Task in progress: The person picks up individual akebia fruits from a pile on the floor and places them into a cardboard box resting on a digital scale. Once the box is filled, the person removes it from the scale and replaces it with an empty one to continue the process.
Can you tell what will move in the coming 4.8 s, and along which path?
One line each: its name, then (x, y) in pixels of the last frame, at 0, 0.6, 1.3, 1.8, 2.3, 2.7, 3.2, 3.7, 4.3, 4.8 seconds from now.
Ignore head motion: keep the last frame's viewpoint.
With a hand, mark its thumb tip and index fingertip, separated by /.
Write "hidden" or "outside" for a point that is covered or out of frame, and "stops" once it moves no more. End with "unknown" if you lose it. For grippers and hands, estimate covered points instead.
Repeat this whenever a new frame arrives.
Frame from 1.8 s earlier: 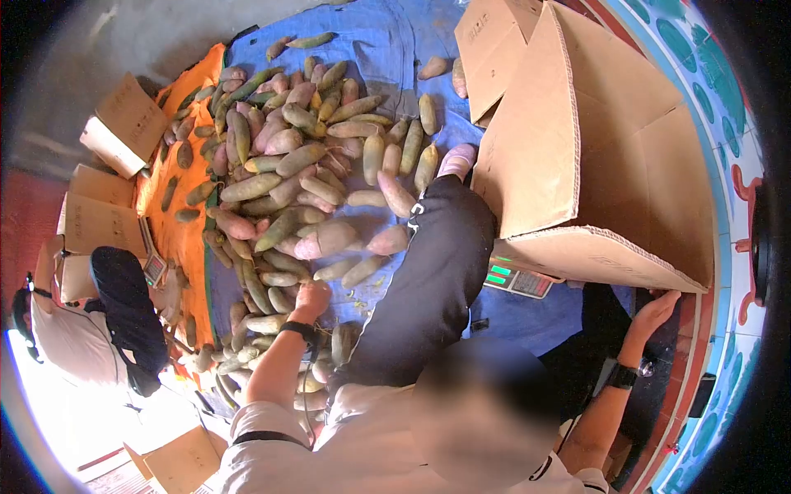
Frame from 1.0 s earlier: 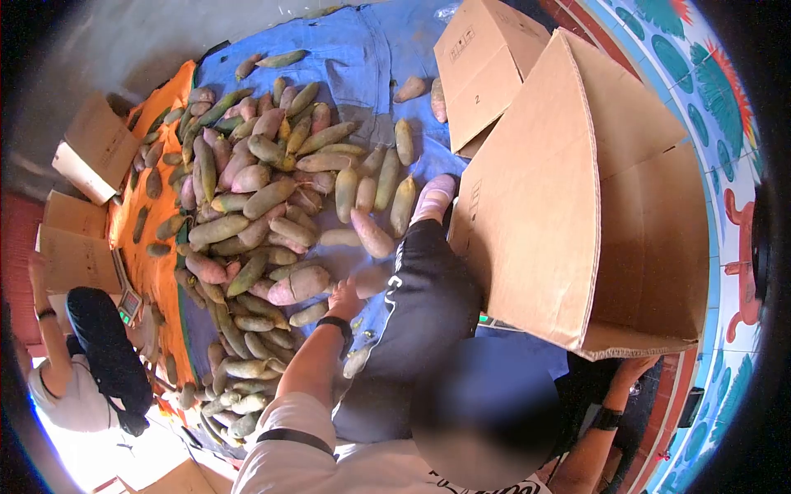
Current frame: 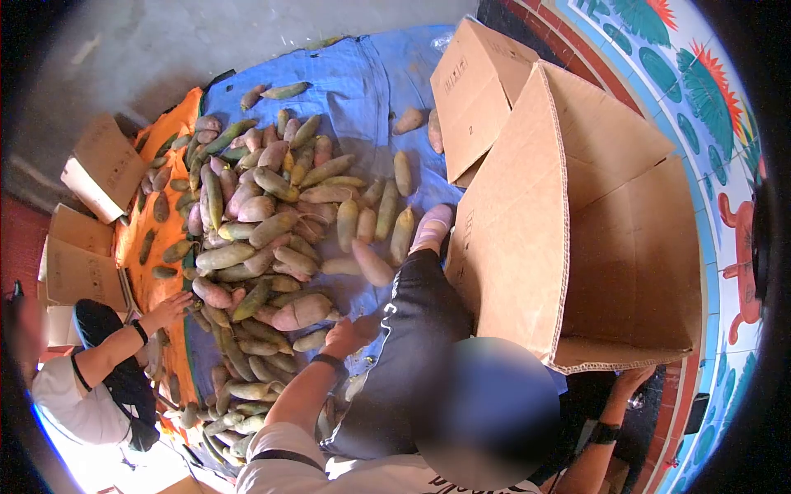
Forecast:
plump pink akebia fruit: (365, 329) (338, 325) (486, 241) (538, 276) (565, 282) stops
left hand: (368, 340)/(347, 325) (341, 345)/(315, 330) (518, 383)/(502, 296) (577, 355)/(608, 311) (469, 333)/(468, 290) (463, 355)/(453, 295) (465, 360)/(457, 296) (419, 393)/(392, 331) (366, 381)/(332, 333) (305, 365)/(294, 352)

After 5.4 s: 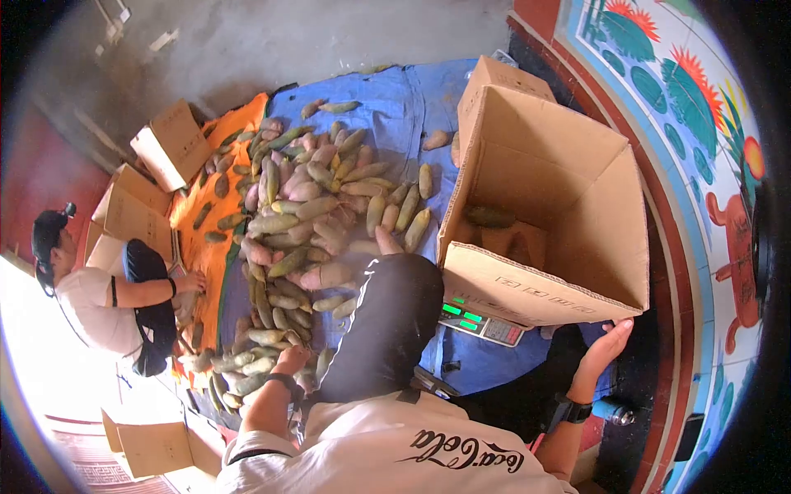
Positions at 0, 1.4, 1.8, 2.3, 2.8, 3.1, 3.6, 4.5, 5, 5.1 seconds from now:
long yellow-green akebia fruit: hidden (283, 322) (283, 322) (283, 322) (281, 322) (283, 322) (269, 298) (368, 149) (496, 202) (510, 200)
left hand: (303, 359)/(302, 357) (311, 350)/(312, 348) (338, 366)/(335, 353) (305, 334)/(305, 333) (286, 335)/(285, 331) (288, 333)/(287, 333) (273, 300)/(277, 302) (278, 115)/(287, 127) (436, 70)/(453, 100) (458, 73)/(474, 99)
right hand: (628, 319)/(624, 304) (628, 341)/(627, 336) (626, 345)/(626, 342) (627, 344)/(626, 341) (622, 339)/(622, 336) (620, 336)/(619, 331) (617, 336)/(616, 327) (614, 343)/(612, 335) stops

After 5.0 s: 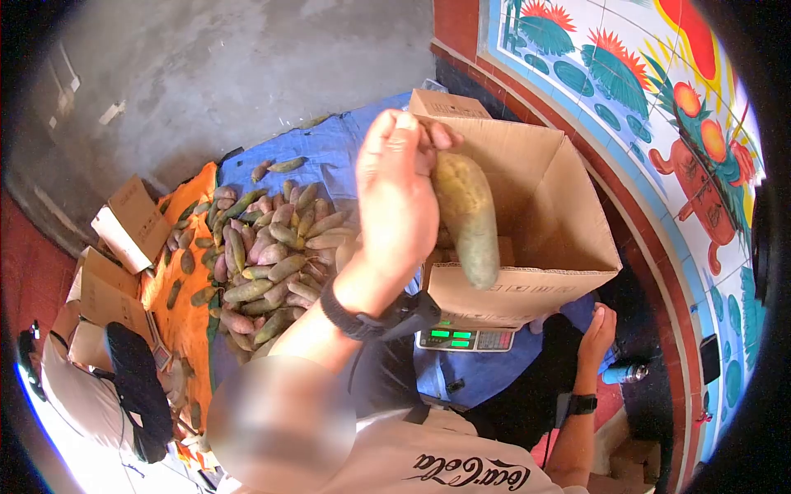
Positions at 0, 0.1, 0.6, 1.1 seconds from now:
left hand: (405, 117)/(423, 140) (421, 117)/(437, 135) (491, 208)/(490, 222) (486, 253)/(477, 256)

